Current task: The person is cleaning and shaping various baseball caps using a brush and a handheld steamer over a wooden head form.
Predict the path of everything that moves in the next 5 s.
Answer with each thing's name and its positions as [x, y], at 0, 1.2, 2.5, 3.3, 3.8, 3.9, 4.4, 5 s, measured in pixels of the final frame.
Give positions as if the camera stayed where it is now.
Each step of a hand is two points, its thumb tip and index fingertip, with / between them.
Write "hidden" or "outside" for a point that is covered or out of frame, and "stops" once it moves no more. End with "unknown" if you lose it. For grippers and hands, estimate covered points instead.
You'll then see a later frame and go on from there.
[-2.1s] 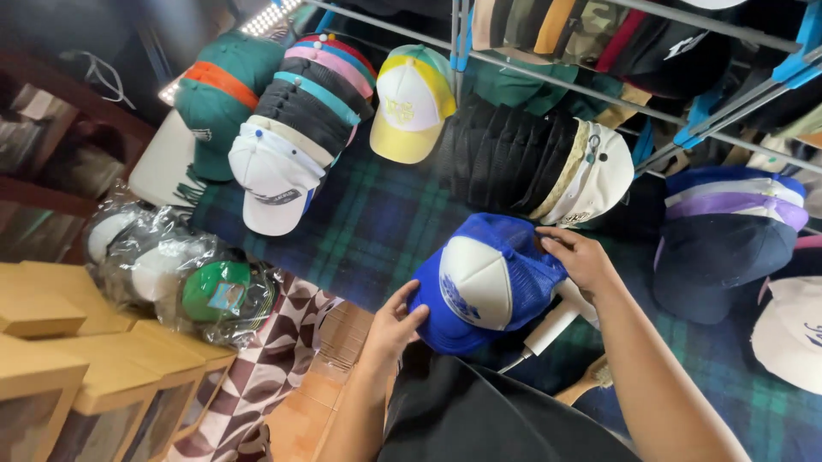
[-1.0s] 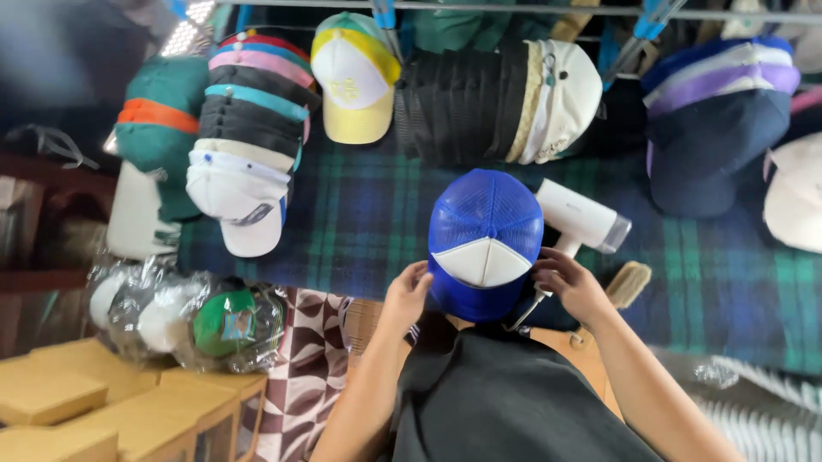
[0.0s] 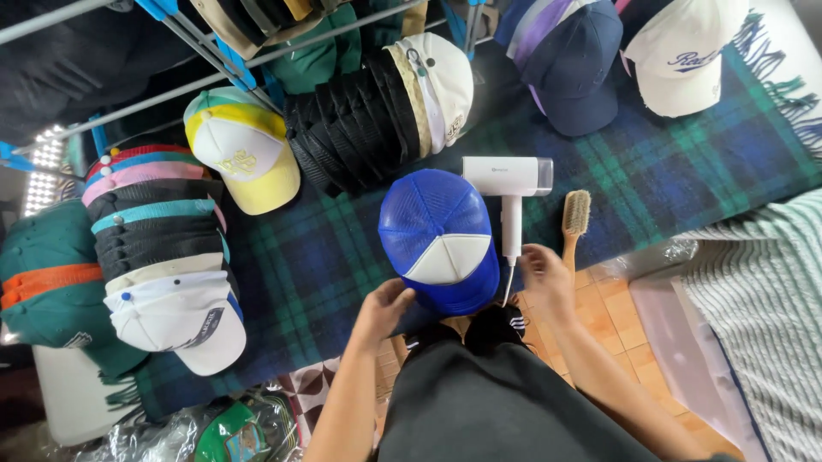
wooden brush: [573, 227] [501, 206] [422, 207] [364, 247] [362, 198] [391, 163] [524, 264] [522, 283]
left hand: [414, 289]/[410, 282] [421, 231]/[405, 196] [334, 266]/[369, 233] [350, 288]/[389, 264] [356, 282]/[393, 264] [355, 283]/[392, 267] [406, 279]/[403, 267] [400, 275]/[396, 268]
right hand: [518, 257]/[524, 248] [509, 237]/[502, 206] [448, 213]/[438, 213] [380, 232]/[394, 230] [372, 193]/[368, 198] [394, 158]/[390, 157] [536, 281]/[531, 253] [539, 303]/[529, 276]

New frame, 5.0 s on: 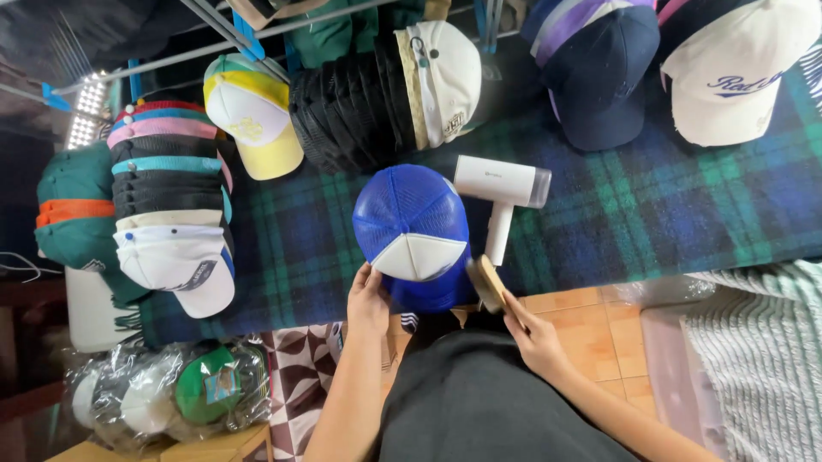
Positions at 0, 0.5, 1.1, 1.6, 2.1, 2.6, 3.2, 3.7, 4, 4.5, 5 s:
wooden brush: [496, 294] [414, 261] [353, 262] [398, 296] [481, 288] [465, 303] [473, 252] [431, 314] [367, 288] [499, 299] [374, 272]
left hand: [379, 263]/[377, 255] [379, 265]/[376, 256] [337, 257]/[370, 264] [344, 249]/[380, 266] [345, 252]/[383, 271] [354, 264]/[386, 272] [351, 259]/[379, 268] [350, 258]/[387, 263] [339, 253]/[381, 257] [337, 255]/[373, 270] [383, 316]/[394, 292]
right hand: [508, 317]/[504, 288] [446, 279]/[434, 273] [385, 288]/[360, 274] [419, 318]/[399, 306] [473, 313]/[480, 294] [458, 328]/[475, 307] [463, 278]/[481, 256] [427, 343]/[428, 324] [387, 311]/[384, 309] [489, 329]/[502, 304] [361, 346]/[374, 314]

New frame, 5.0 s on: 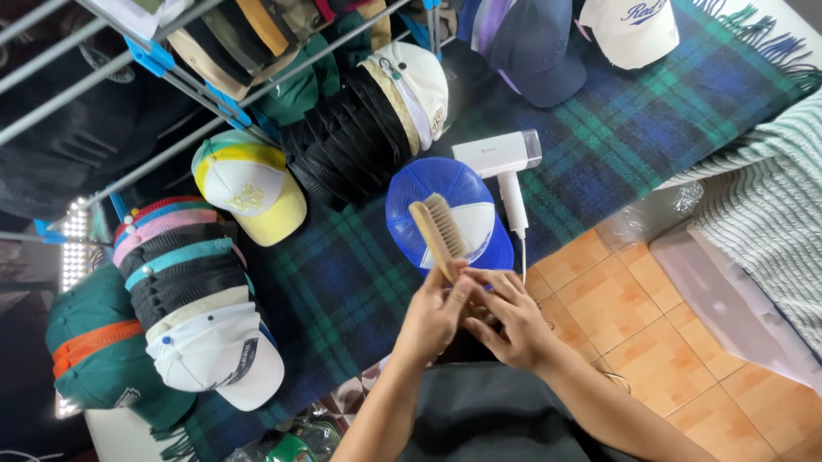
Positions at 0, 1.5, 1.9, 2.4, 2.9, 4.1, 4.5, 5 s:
wooden brush: [444, 249] hidden [403, 146] [374, 198] [391, 261] [474, 280] [509, 278] [438, 277]
left hand: [472, 282]/[468, 263] [444, 155]/[442, 159] [384, 148]/[382, 146] [375, 232]/[365, 206] [405, 276]/[392, 264] [500, 281]/[468, 283] [548, 278]/[514, 282] [465, 276]/[433, 278]
right hand: [462, 322]/[461, 287] [491, 264]/[484, 261] [499, 240]/[491, 231] [432, 168]/[415, 159] [410, 171]/[391, 172] [402, 212]/[384, 219] stops

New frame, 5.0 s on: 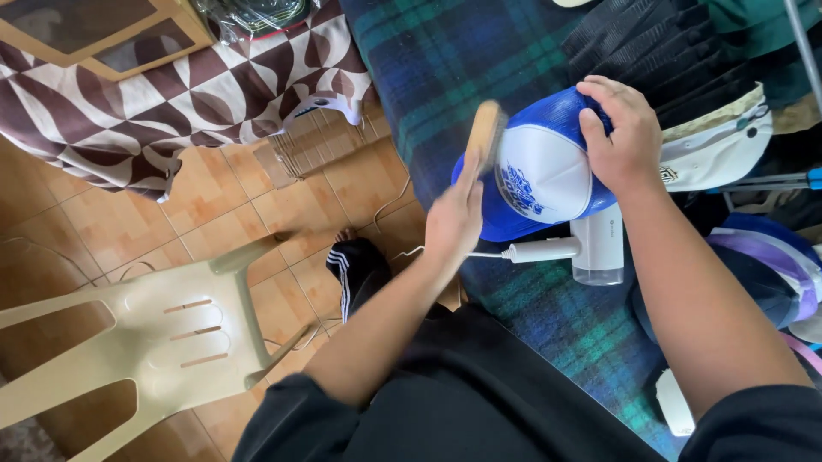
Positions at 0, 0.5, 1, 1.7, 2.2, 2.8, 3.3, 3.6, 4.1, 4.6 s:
wooden brush: [478, 154] [540, 243] [454, 182] [488, 91] [580, 107] [535, 70] [456, 108] [460, 79] [493, 70] [478, 76]
white handheld steamer: [593, 245] [593, 245] [593, 245] [593, 245] [593, 245] [593, 245] [583, 241] [583, 251] [655, 284] [718, 191]
left hand: [477, 184]/[474, 149] [513, 261]/[522, 258] [457, 206]/[452, 178] [485, 119]/[507, 85] [558, 88]/[593, 81] [535, 97]/[534, 75] [465, 139]/[455, 121] [452, 94]/[448, 79] [510, 87]/[518, 58] [614, 132]/[641, 122]
right hand: [587, 108]/[579, 87] [586, 111]/[579, 89] [585, 111]/[584, 91] [653, 116]/[641, 90] [583, 211]/[617, 206] [525, 276]/[521, 267] [528, 238]/[536, 258] [532, 258]/[533, 265] [572, 313]/[615, 323] [613, 254]/[686, 229]

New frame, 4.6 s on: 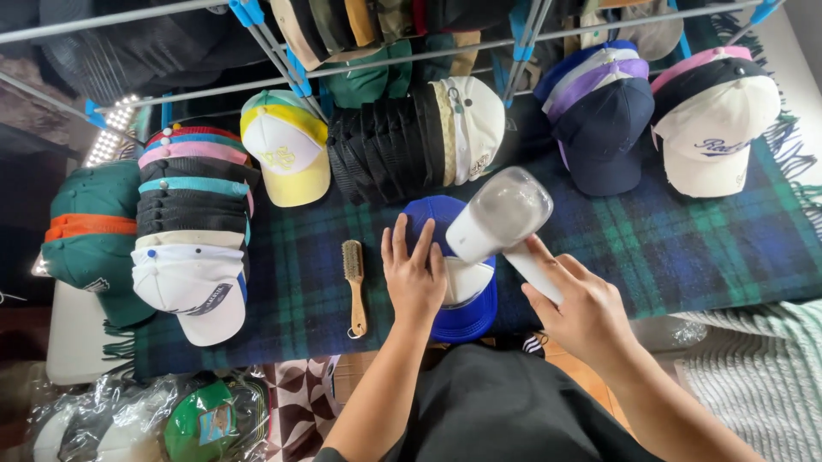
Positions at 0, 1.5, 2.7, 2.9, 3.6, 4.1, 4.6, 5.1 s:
white handheld steamer: [502, 221] [526, 217] [551, 237] [549, 215] [476, 175] [480, 144] [499, 150] [430, 168]
left hand: [433, 244]/[432, 223] [430, 246]/[431, 226] [431, 249]/[433, 226] [432, 249]/[433, 226] [435, 246]/[411, 220] [436, 245]/[409, 221] [434, 246]/[396, 228] [441, 270]/[388, 254]
right hand: [531, 286]/[527, 236] [552, 279]/[555, 231] [557, 285]/[569, 254] [566, 268]/[574, 229] [533, 218]/[509, 166] [527, 177]/[511, 132] [550, 181]/[530, 140] [498, 197]/[458, 151]

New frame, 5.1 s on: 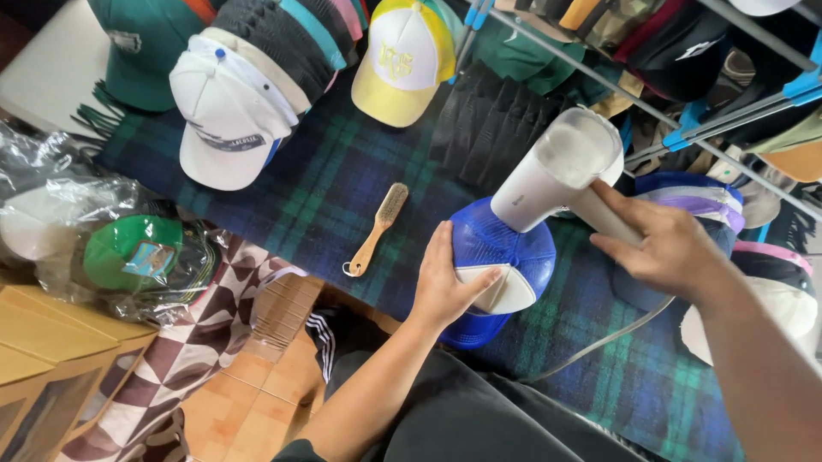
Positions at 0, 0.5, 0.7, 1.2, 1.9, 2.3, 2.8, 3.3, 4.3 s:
white handheld steamer: [556, 176] [506, 153] [472, 140] [399, 200] [467, 141] [542, 150] [613, 237] [601, 282] [534, 337]
left hand: [498, 271]/[448, 221] [485, 280]/[443, 233] [474, 279]/[438, 236] [458, 282]/[429, 242] [446, 297]/[424, 263] [450, 295]/[432, 266] [461, 292]/[436, 239] [511, 253]/[517, 216] [532, 256]/[554, 246]
right hand: [600, 246]/[596, 180] [563, 194]/[541, 141] [513, 163]/[490, 127] [431, 202]/[406, 184] [505, 151]/[486, 122] [583, 197]/[579, 144] [616, 311]/[645, 260] [591, 356]/[622, 315] [489, 362]/[511, 369]

